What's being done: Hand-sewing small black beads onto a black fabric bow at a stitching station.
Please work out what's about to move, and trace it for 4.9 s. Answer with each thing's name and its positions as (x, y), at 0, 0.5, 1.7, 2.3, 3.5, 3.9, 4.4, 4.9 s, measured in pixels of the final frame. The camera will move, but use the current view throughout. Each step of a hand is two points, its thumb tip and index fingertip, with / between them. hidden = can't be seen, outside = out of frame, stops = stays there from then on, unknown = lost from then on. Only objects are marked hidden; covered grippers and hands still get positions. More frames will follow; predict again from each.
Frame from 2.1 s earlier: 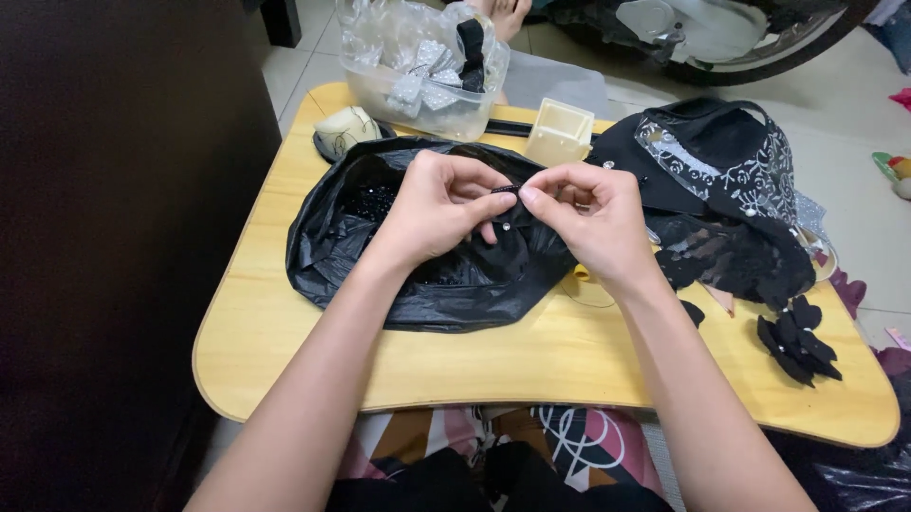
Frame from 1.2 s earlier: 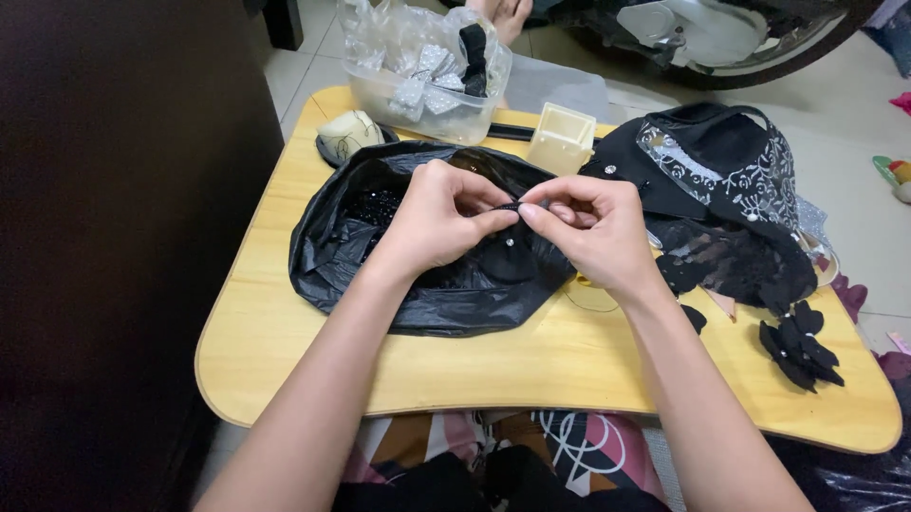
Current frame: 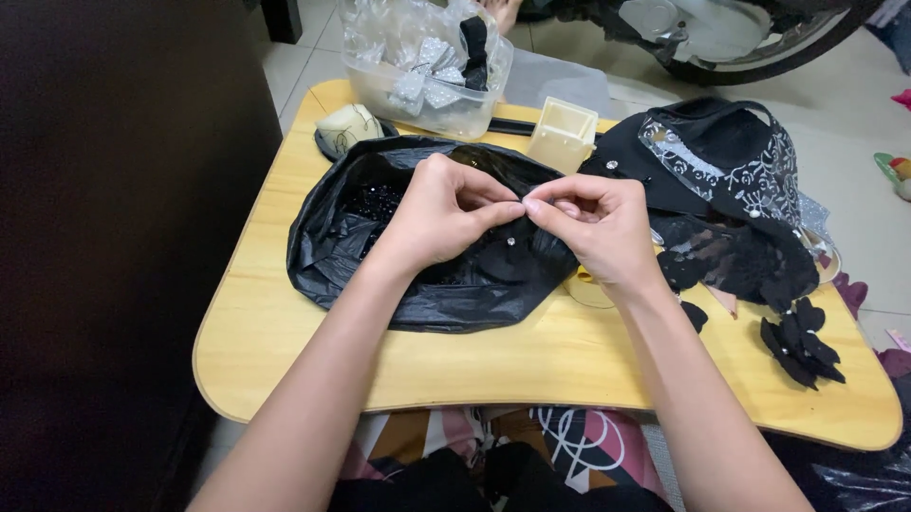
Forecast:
black fabric bow with rhinestone: (511, 240) (510, 239) (377, 220) (378, 222) (474, 227) stops
left hand: (514, 212)/(522, 199) (516, 209)/(521, 197) (374, 191)/(376, 181) (374, 193)/(377, 184) (473, 190)/(482, 189) stops
right hand: (523, 210)/(525, 196) (521, 207)/(528, 192) (621, 182)/(623, 169) (716, 157)/(700, 176) (499, 213)/(487, 208) stops

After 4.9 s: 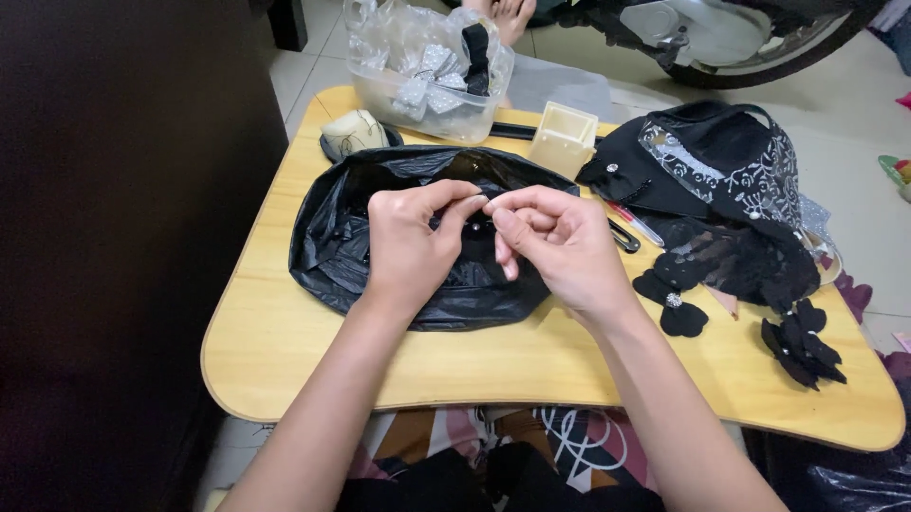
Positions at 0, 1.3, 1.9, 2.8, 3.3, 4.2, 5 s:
black fabric bow with rhinestone: (477, 228) (407, 235) (449, 260) (462, 252) (466, 241) (467, 227) (461, 221)
sewing needle with black thread: (485, 208) hidden hidden hidden (499, 206) (499, 210) (494, 227)
left hand: (473, 192)/(482, 195) (422, 201)/(422, 197) (464, 230)/(477, 217) (488, 226)/(492, 218) (486, 220)/(489, 208) (486, 203)/(489, 197) (486, 199)/(487, 196)
right hand: (494, 212)/(487, 208) (736, 172)/(731, 185) (537, 192)/(531, 192) (504, 226)/(511, 238) (508, 208)/(516, 218) (501, 220)/(509, 228) (498, 233)/(508, 239)

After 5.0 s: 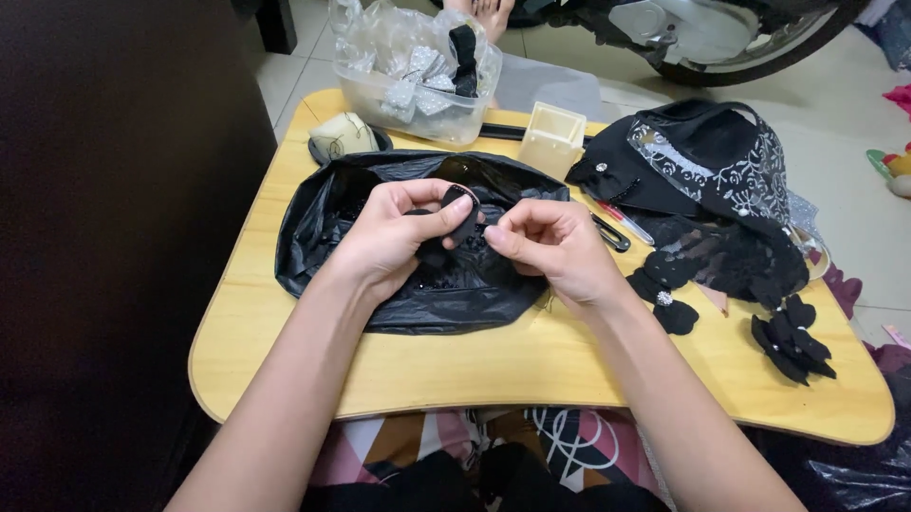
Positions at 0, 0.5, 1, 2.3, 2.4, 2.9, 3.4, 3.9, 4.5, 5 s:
black fabric bow with rhinestone: (450, 222) (454, 228) (457, 241) (451, 227) (450, 227) (449, 228) (449, 227) stops
sewing needle with black thread: (483, 228) (483, 228) (481, 216) (500, 208) (497, 209) (487, 221) (484, 218) (485, 218) (482, 215) hidden
left hand: (474, 200)/(475, 197) (464, 186)/(471, 193) (469, 188)/(475, 199) (477, 229)/(475, 218) (480, 228)/(477, 218) (478, 228)/(473, 222) (479, 229)/(475, 222) (481, 229)/(475, 223) (478, 219)/(474, 218) (481, 221)/(474, 214)
right hand: (486, 234)/(496, 239) (484, 235)/(495, 238) (480, 226)/(483, 222) (513, 201)/(506, 200) (505, 204)/(501, 205) (496, 212)/(493, 211) (492, 212)/(491, 213) (493, 212)/(491, 213) (486, 214)/(485, 207) (473, 227)/(481, 201)

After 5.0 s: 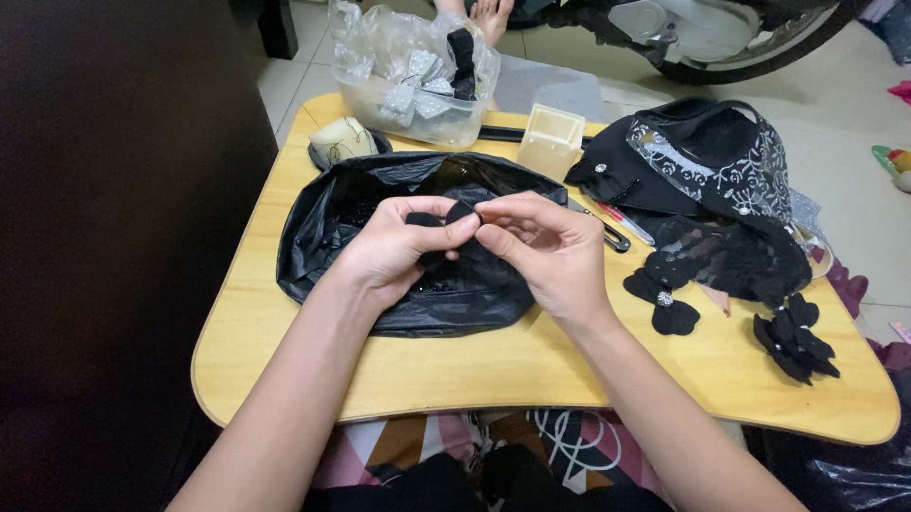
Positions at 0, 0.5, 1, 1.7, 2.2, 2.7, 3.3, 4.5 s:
black fabric bow with rhinestone: (447, 223) (364, 202) (389, 224) (442, 242) (438, 244) (441, 247) (442, 244) (441, 238)
left hand: (481, 224)/(474, 217) (395, 221)/(384, 198) (418, 231)/(411, 218) (466, 241)/(466, 236) (463, 243)/(463, 241) (464, 246)/(464, 242) (465, 244)/(465, 242) (470, 233)/(468, 230)
right hand: (473, 230)/(480, 204) (648, 144)/(626, 160) (596, 161)/(586, 163) (495, 205)/(491, 219) (498, 205)/(491, 219) (493, 211)/(487, 227) (492, 215)/(486, 226) (483, 217)/(472, 209)

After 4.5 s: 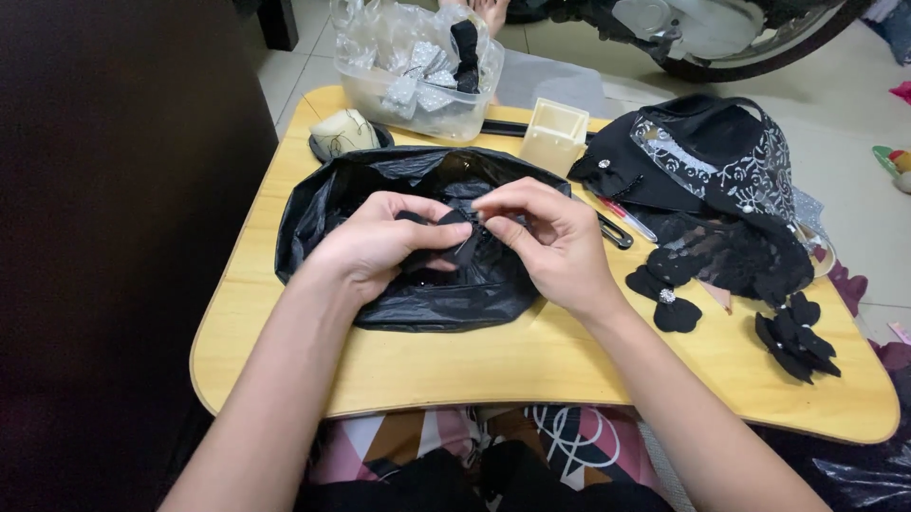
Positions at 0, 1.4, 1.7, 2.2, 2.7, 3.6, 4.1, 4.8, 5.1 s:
black fabric bow with rhinestone: (441, 235) (391, 229) (450, 252) (460, 261) (459, 265) (477, 258) (479, 257) (398, 243) (402, 247)
left hand: (471, 230)/(468, 227) (409, 191)/(401, 187) (467, 214)/(462, 197) (466, 233)/(461, 210) (458, 226)/(464, 219) (464, 190)/(474, 208) (463, 182)/(483, 205) (405, 198)/(412, 195) (411, 199)/(417, 203)
right hand: (484, 215)/(473, 206) (635, 203)/(654, 190) (484, 207)/(475, 186) (484, 219)/(483, 226) (495, 226)/(497, 234) (499, 223)/(500, 223) (500, 222)/(501, 221) (545, 212)/(538, 220) (545, 206)/(539, 216)

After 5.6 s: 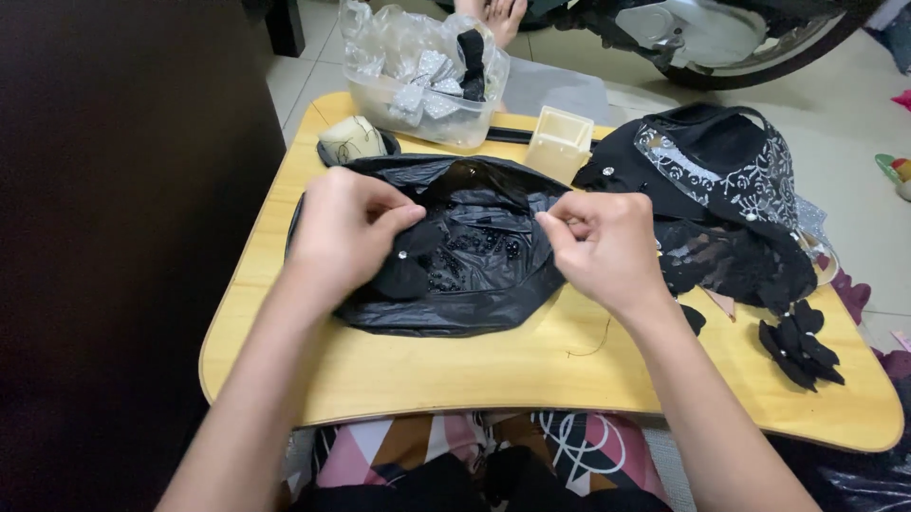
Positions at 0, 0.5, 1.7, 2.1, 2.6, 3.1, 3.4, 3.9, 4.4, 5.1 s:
black fabric bow with rhinestone: (403, 255) (297, 228) (240, 258) stops
left hand: (416, 213)/(419, 210) (316, 186)/(316, 192) (386, 215)/(419, 213) (354, 216)/(397, 195) (365, 201)/(399, 173) (365, 207)/(394, 156) (365, 207)/(392, 158) (368, 205)/(401, 172) (380, 204)/(404, 185) (433, 200)/(452, 189)
right hand: (551, 215)/(544, 228) (559, 209)/(577, 239) (486, 212)/(481, 225) (419, 238)/(418, 255) (451, 232)/(459, 262) (404, 205)/(412, 223) (431, 247)/(443, 269) (437, 208)/(445, 227) (498, 279)/(506, 302) (535, 188)/(525, 197)

